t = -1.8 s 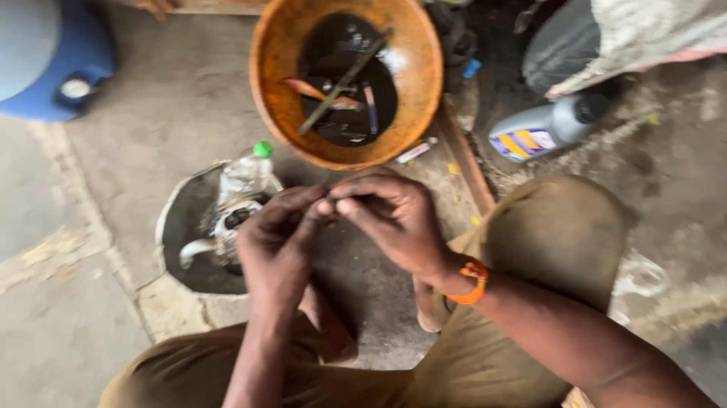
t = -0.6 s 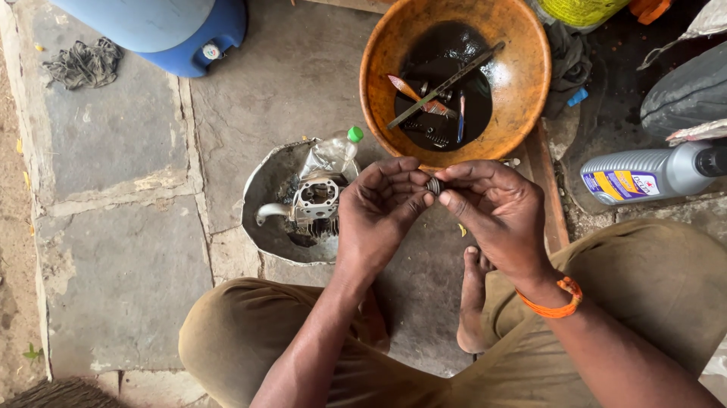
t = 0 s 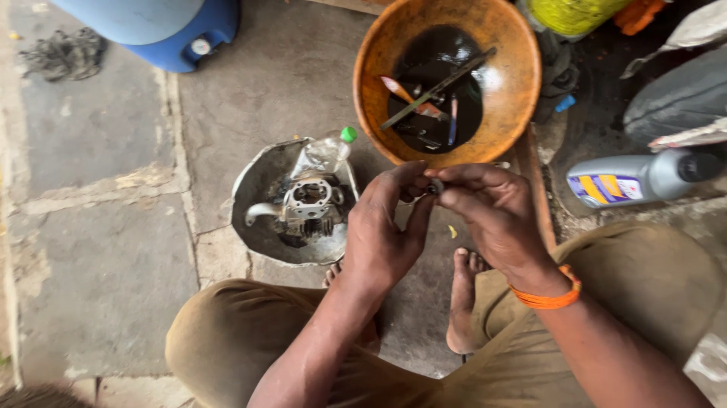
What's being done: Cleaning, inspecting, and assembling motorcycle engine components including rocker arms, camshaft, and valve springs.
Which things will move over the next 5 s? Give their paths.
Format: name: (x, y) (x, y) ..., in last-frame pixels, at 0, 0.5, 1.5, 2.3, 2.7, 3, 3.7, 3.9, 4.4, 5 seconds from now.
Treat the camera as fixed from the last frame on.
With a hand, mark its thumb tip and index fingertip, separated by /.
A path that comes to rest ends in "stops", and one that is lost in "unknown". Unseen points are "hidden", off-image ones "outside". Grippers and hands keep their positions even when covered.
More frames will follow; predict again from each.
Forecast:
small metal valve spring: (435, 187) (455, 173) hidden hidden hidden hidden hidden hidden hidden hidden
pink and blue toothbrush: (453, 120) (453, 120) (453, 120) (502, 106) (494, 120) (458, 165) (478, 152) (444, 154) (450, 136) (452, 135)
left hand: (430, 198)/(419, 162) (393, 153)/(371, 110) (332, 150)/(296, 104) (358, 127)/(327, 76) (386, 120)/(356, 67) (385, 117)/(350, 61) (386, 131)/(370, 101) (390, 131)/(368, 97) (387, 124)/(366, 94) (384, 126)/(371, 104)
right hand: (450, 195)/(445, 175) (460, 165)/(455, 165) (488, 136)/(483, 126) (500, 139)/(508, 132) (504, 151)/(507, 139) (486, 187)/(487, 176) (489, 150)/(491, 156) (457, 155)/(458, 159) (467, 144)/(469, 145) (463, 142)/(467, 145)

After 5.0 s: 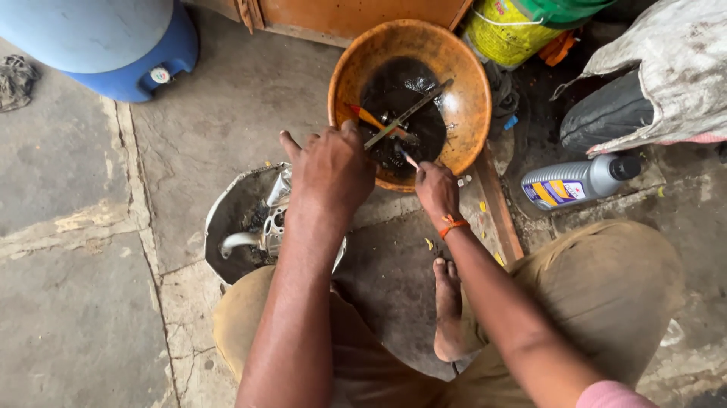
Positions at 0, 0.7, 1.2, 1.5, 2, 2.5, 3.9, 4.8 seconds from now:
pink and blue toothbrush: (411, 161) (409, 125) (412, 130) (415, 137) (389, 159) (418, 139) (397, 154) (427, 160)
orange-handled paintbrush: (379, 124) (379, 124) (382, 135) (381, 145) (389, 138) (404, 99) stops
right hand: (417, 167)/(420, 169) (419, 127)/(420, 130) (424, 129)/(422, 133) (427, 136)/(427, 133) (394, 168)/(397, 171) (428, 144)/(428, 144) (405, 157)/(405, 159) (434, 162)/(431, 169)

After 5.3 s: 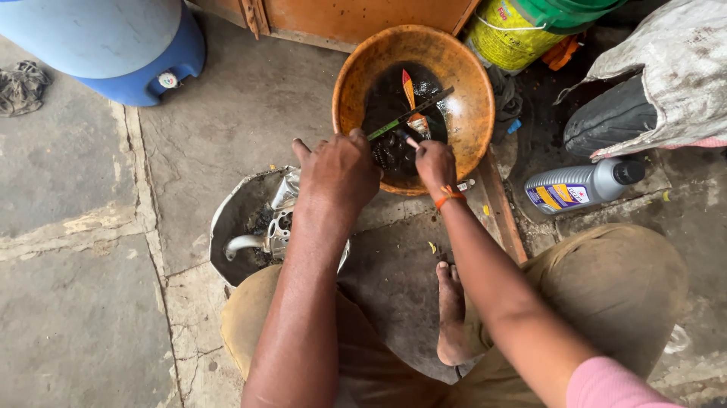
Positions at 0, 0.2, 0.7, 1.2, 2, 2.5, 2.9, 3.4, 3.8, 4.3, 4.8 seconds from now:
pink and blue toothbrush: (413, 144) (417, 153) (422, 160) (430, 138) (436, 164) (475, 175) (488, 125) (406, 150) (428, 162) (434, 153) (408, 145)
left hand: (366, 163)/(354, 148) (362, 156)/(354, 146) (361, 160)/(352, 148) (364, 158)/(348, 143) (371, 161)/(355, 151) (360, 169)/(350, 156) (358, 166)/(351, 154) (363, 168)/(349, 153) (351, 156)/(345, 148) stops
right hand: (423, 144)/(421, 147) (427, 152)/(424, 154) (431, 157)/(429, 157) (447, 142)/(446, 140) (448, 165)/(447, 166) (475, 180)/(480, 178) (501, 140)/(505, 131) (414, 151)/(414, 153) (437, 159)/(434, 159) (438, 156)/(438, 151) (416, 148)/(415, 146)

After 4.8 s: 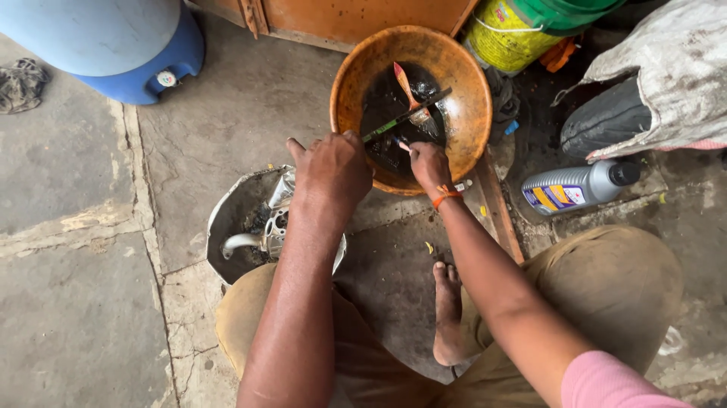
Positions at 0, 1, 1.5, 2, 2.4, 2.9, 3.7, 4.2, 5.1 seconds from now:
pink and blue toothbrush: (406, 147) (420, 139) (425, 159) (421, 169) (434, 146) (395, 135) (419, 160) (425, 116) (403, 134)
left hand: (354, 158)/(348, 152) (363, 161)/(346, 149) (361, 166)/(346, 148) (355, 158)/(349, 150) (364, 155)/(351, 147) (363, 154)/(354, 146) (358, 150)/(352, 142) (366, 172)/(356, 151) (365, 163)/(352, 149)
right hand: (414, 150)/(412, 148) (430, 146)/(428, 141) (435, 156)/(432, 156) (429, 169)/(428, 166) (439, 151)/(438, 149) (404, 138)/(402, 137) (430, 161)/(430, 158) (434, 124)/(431, 116) (414, 135)/(412, 144)

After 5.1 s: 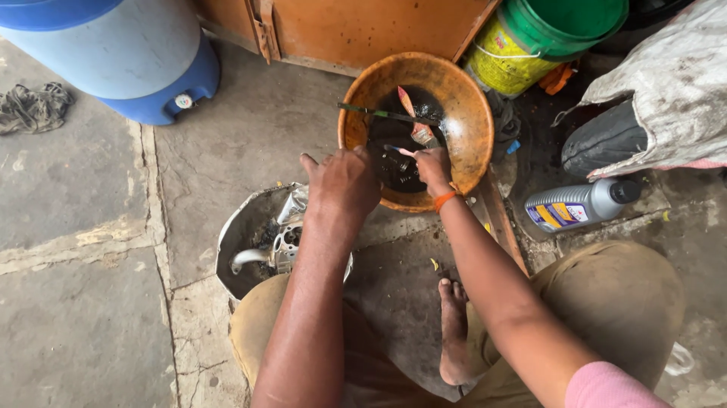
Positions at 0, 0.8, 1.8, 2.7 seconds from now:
pink and blue toothbrush: (408, 153) (442, 177) (442, 202) (454, 210)
left hand: (371, 179)/(359, 166) (368, 181)/(355, 167) (350, 185)/(339, 170) (333, 173)/(293, 141)
right hand: (418, 154)/(416, 163) (444, 191)/(444, 191) (452, 202)/(452, 202) (340, 194)/(340, 163)

